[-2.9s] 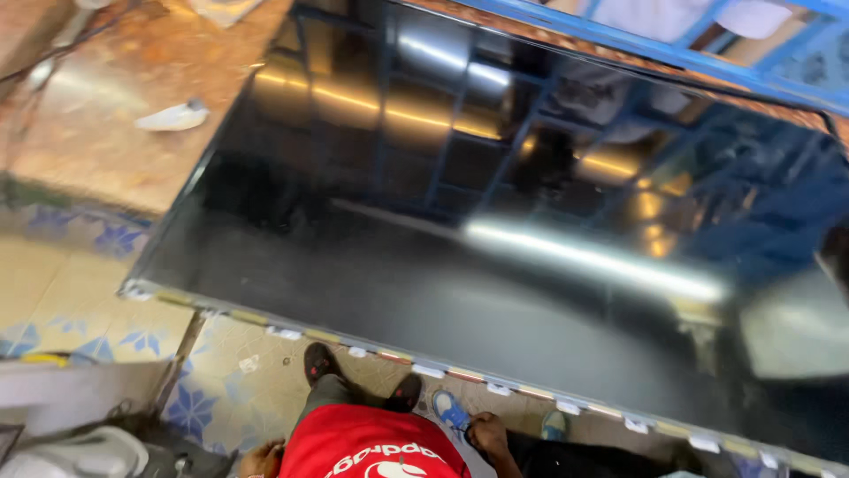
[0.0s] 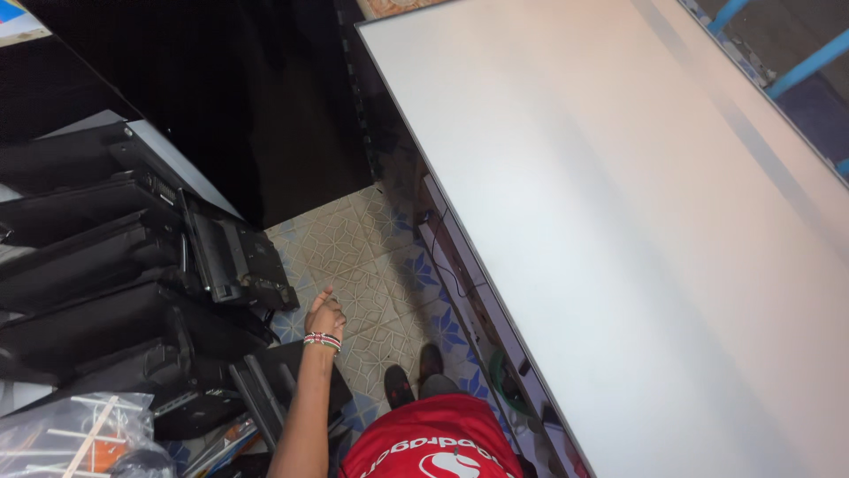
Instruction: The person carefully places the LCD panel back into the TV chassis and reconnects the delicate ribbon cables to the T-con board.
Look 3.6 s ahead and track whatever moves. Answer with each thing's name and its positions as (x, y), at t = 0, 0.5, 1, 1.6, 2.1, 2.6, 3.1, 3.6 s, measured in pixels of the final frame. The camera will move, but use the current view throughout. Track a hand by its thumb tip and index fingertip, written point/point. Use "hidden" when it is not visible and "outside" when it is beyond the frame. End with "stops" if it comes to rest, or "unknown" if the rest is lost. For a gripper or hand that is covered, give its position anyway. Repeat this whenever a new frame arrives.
left hand: (341, 306)/(336, 290) (360, 213)/(358, 204) (380, 156)/(388, 155) (387, 200)/(393, 216) (384, 170)/(387, 175) (356, 89)/(359, 98) (375, 36)/(390, 12) (370, 32)/(377, 26)

